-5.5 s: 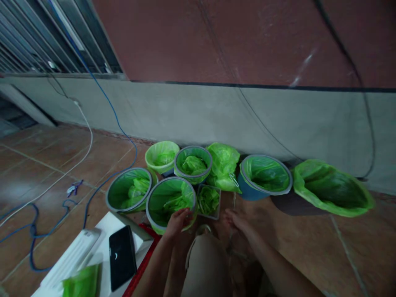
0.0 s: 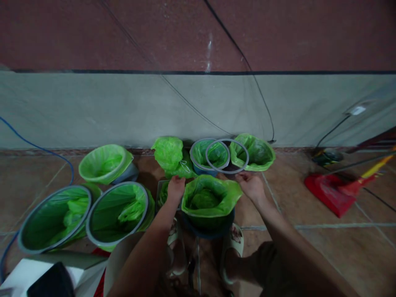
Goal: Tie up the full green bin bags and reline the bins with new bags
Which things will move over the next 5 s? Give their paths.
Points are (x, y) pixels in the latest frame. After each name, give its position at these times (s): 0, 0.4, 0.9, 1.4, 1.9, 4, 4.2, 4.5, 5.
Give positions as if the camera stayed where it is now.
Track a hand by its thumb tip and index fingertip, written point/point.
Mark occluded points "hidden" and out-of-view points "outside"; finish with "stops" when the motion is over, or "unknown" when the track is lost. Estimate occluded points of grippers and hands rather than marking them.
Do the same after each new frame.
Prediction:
right hand: (235, 175)/(235, 176) (226, 188)/(228, 191) (242, 177)/(239, 176) (229, 185)/(229, 184) (216, 193)/(217, 196) (228, 181)/(227, 178) (236, 169)/(231, 158) (210, 177)/(208, 165) (213, 167)/(212, 172)

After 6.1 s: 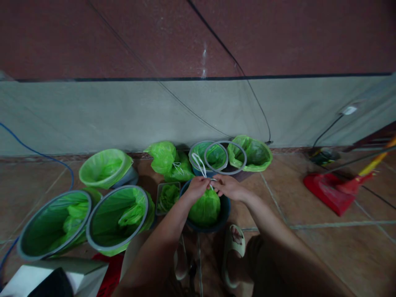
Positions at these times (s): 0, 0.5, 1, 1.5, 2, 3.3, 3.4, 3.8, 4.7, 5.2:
left hand: (210, 180)/(211, 188) (212, 188)/(215, 190) (206, 185)/(211, 183) (212, 178)/(215, 175) (214, 181)/(217, 181) (212, 179)/(216, 178) (210, 180)/(216, 179) (201, 179)/(200, 185) (210, 182)/(211, 185) (207, 181)/(208, 182)
right hand: (211, 182)/(212, 182) (223, 191)/(218, 191) (208, 192)/(206, 191) (210, 182)/(207, 183) (218, 176)/(215, 174) unknown

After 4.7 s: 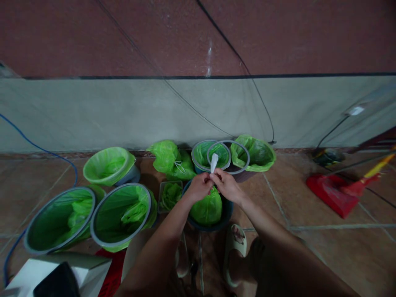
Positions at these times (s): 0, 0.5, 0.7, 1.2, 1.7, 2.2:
left hand: (213, 181)/(214, 184) (210, 180)/(211, 181) (209, 180)/(210, 179) (210, 181)/(210, 180) (206, 180)/(213, 176) (213, 181)/(214, 175)
right hand: (210, 176)/(211, 180) (213, 185)/(214, 189) (212, 185)/(216, 191) (213, 196)/(218, 198) (211, 185)/(211, 187) (212, 180)/(214, 185)

